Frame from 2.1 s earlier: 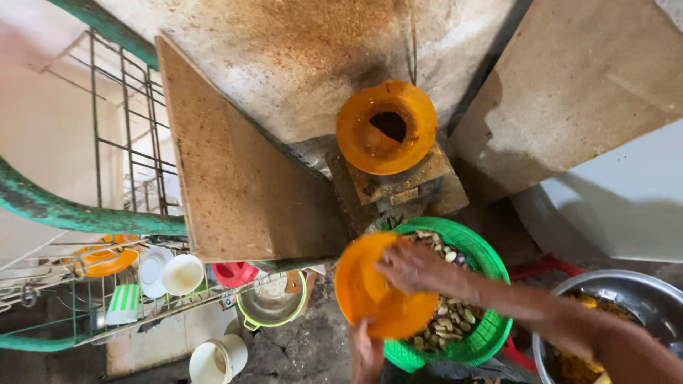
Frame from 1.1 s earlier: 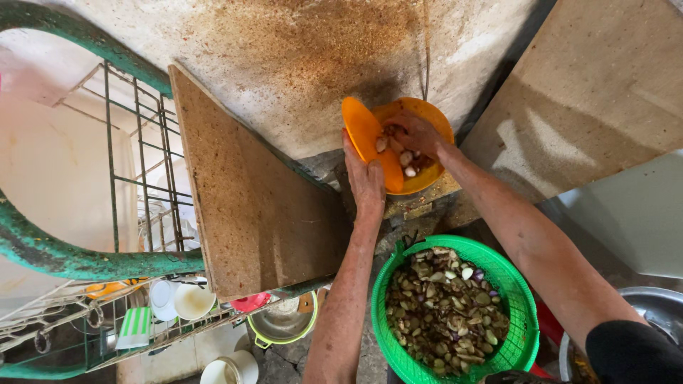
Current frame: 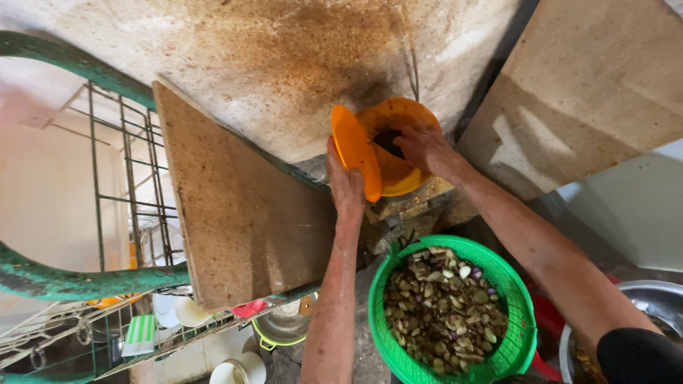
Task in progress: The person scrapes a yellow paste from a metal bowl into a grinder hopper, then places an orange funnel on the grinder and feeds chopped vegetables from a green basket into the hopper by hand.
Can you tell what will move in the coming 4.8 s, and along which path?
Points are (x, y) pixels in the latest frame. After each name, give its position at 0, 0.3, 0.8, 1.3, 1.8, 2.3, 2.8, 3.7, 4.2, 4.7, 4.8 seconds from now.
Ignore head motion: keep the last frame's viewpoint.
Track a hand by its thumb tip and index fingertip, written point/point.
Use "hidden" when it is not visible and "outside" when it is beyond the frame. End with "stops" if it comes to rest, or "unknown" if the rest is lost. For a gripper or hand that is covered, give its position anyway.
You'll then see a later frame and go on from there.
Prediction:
orange plastic plate: (356, 153) (366, 183) (430, 330) (424, 333) (416, 331) (357, 183) (334, 165) (318, 166) (325, 161) stops
handful of chopped vegetables: hidden hidden (460, 331) (434, 312) (408, 310) (360, 165) (368, 141) hidden hidden hidden hidden
left hand: (352, 169)/(330, 138) (358, 211)/(344, 185) (434, 341)/(418, 312) (415, 338)/(400, 317) (407, 367)/(401, 343) (349, 205)/(341, 188) (331, 177)/(311, 147) (320, 189)/(292, 162) (326, 185)/(298, 158) stops
right hand: (412, 151)/(396, 140) (443, 163)/(437, 154) (470, 323)/(465, 301) (433, 316)/(437, 296) (413, 329)/(403, 310) (360, 163)/(356, 146) (381, 141)/(371, 126) (376, 154)/(368, 141) (384, 139)/(384, 124) (391, 157)/(376, 141) (385, 143)/(377, 128)

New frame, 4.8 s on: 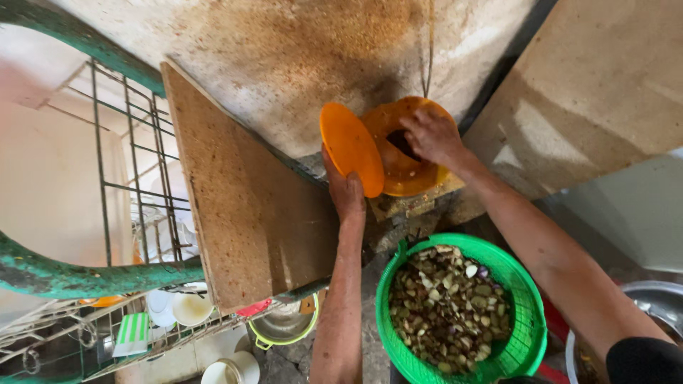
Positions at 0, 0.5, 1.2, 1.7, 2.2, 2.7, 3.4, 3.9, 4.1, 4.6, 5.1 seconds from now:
orange plastic plate: (352, 149) (411, 325) (428, 345) (402, 265) (370, 159) (363, 153) (360, 156) (389, 289) (401, 341) (421, 327) (427, 332)
handful of chopped vegetables: hidden hidden (426, 314) (402, 229) (396, 141) (398, 148) hidden hidden hidden hidden hidden
left hand: (351, 174)/(324, 142) (406, 332)/(398, 301) (415, 346)/(406, 326) (385, 301)/(376, 285) (365, 178)/(347, 144) (358, 169)/(337, 138) (355, 176)/(332, 140) (375, 298)/(357, 270) (399, 356)/(384, 325) (418, 329)/(395, 308) (421, 340)/(400, 322)
right hand: (410, 135)/(403, 119) (462, 296)/(472, 270) (428, 332)/(415, 318) (409, 245)/(402, 236) (408, 140)/(403, 128) (402, 135)/(401, 114) (396, 169)/(389, 156) (443, 239)/(437, 227) (450, 312)/(449, 287) (447, 310)/(450, 286) (435, 316)/(441, 296)

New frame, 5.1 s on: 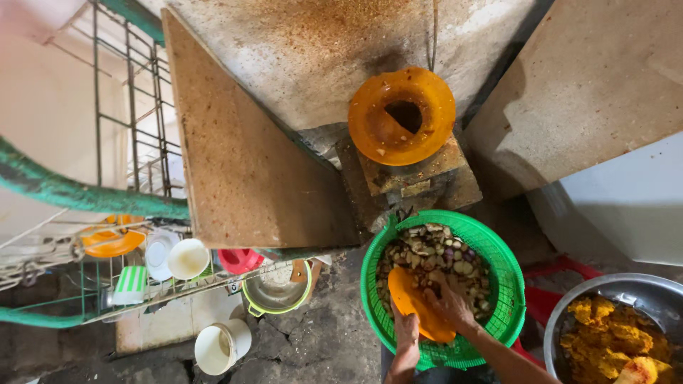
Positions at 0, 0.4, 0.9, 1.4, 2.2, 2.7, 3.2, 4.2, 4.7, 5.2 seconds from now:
orange plastic plate: (420, 305) (411, 326) (388, 273) (363, 137) (334, 125) (332, 127) (322, 122) (333, 108) (331, 106) (392, 283)
handful of chopped vegetables: (431, 288) (401, 293) (376, 235) (387, 119) (389, 101) hidden hidden hidden hidden hidden
left hand: (413, 312)/(394, 294) (402, 340)/(402, 324) (378, 308)/(376, 291) (358, 148)/(342, 126) (326, 144)/(309, 112) (324, 143)/(308, 112) (317, 145)/(295, 113) (328, 137)/(307, 101) (328, 134)/(306, 97) (383, 309)/(373, 269)
right hand: (429, 289)/(437, 270) (405, 305)/(402, 290) (377, 256)/(368, 233) (401, 113)/(399, 99) (402, 150)/(382, 136) (404, 112)/(396, 100) (402, 128)/(380, 118) (414, 113)/(399, 97) (410, 120)/(394, 100) (468, 279)/(459, 266)

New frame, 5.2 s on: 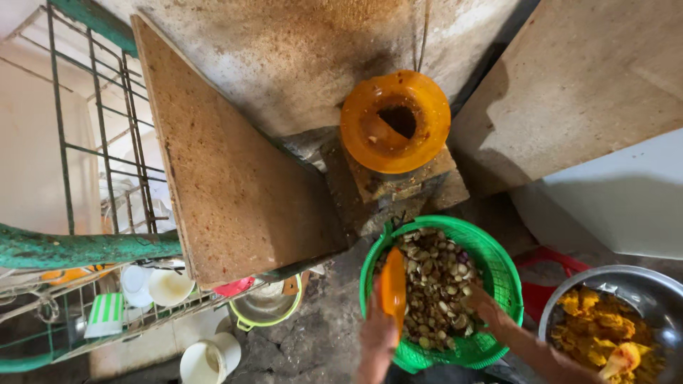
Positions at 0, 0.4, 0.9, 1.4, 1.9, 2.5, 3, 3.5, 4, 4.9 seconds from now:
orange plastic plate: (394, 293) (412, 307) (407, 323) (389, 231) (347, 144) (338, 147) (337, 150) (326, 151) (320, 153) (343, 144)
handful of chopped vegetables: hidden (447, 307) (401, 291) (380, 193) (394, 131) (394, 140) (392, 139) (380, 133) hidden hidden
left hand: (387, 321)/(374, 280) (405, 317)/(389, 290) (398, 339)/(398, 329) (374, 272)/(369, 254) (346, 168)/(324, 140) (334, 170)/(312, 144) (333, 171)/(312, 146) (324, 176)/(299, 152) (320, 180)/(295, 155) (339, 171)/(316, 146)
right hand: (469, 284)/(457, 269) (444, 292)/(449, 276) (405, 309)/(398, 294) (388, 221)/(373, 201) (401, 120)/(391, 103) (394, 123)/(376, 103) (394, 125)/(382, 108) (404, 162)/(398, 149) (383, 137)/(372, 120) (400, 126)/(386, 118)

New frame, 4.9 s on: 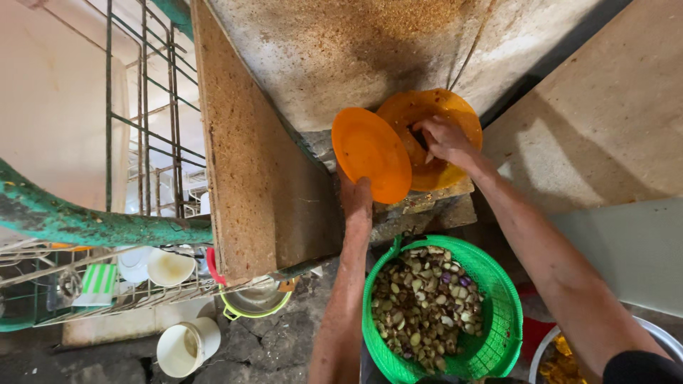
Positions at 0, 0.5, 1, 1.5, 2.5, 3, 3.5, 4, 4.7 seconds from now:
orange plastic plate: (371, 155) (370, 154) (399, 294) (403, 316) (396, 255) (393, 159) (389, 158) (384, 156) (377, 157)
handful of chopped vegetables: hidden hidden hidden (431, 299) (398, 229) (417, 149) (419, 156) stops
left hand: (364, 180)/(344, 153) (364, 175)/(340, 149) (384, 304)/(374, 272) (395, 324)/(375, 302) (383, 305)/(380, 287) (386, 182)/(363, 144) (381, 182)/(362, 142) (379, 178)/(357, 140) (374, 177)/(352, 143)
right hand: (428, 146)/(415, 136) (437, 168)/(427, 157) (465, 259)/(462, 256) (426, 277)/(428, 254) (413, 248)/(408, 229) (423, 146)/(429, 126) (428, 144)/(422, 130) (432, 130)/(424, 118) (420, 139)/(413, 116)

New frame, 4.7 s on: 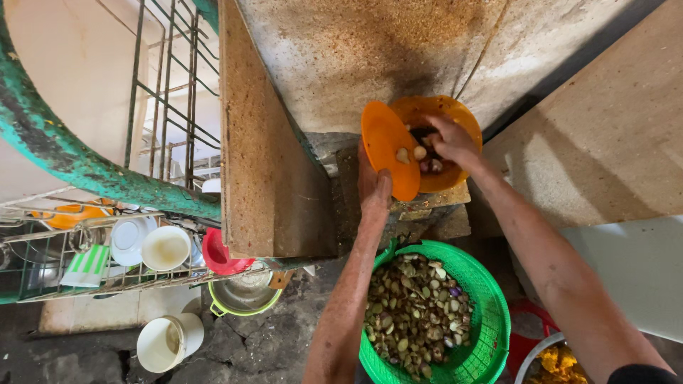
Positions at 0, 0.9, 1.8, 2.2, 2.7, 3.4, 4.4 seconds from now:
orange plastic plate: (391, 150) (392, 149) (372, 151) (381, 155) (405, 305) (406, 338) (410, 141)
handful of chopped vegetables: hidden hidden hidden hidden (431, 325) (407, 308) (431, 143)
left hand: (386, 170)/(368, 136) (386, 170)/(369, 133) (366, 172)/(351, 136) (370, 184)/(358, 151) (398, 329)/(393, 293) (403, 342)/(394, 329) (404, 173)/(386, 129)
right hand: (430, 141)/(424, 118) (431, 165)/(420, 140) (427, 145)/(417, 128) (456, 153)/(454, 146) (442, 321)/(446, 311) (405, 315)/(404, 301) (436, 133)/(434, 122)

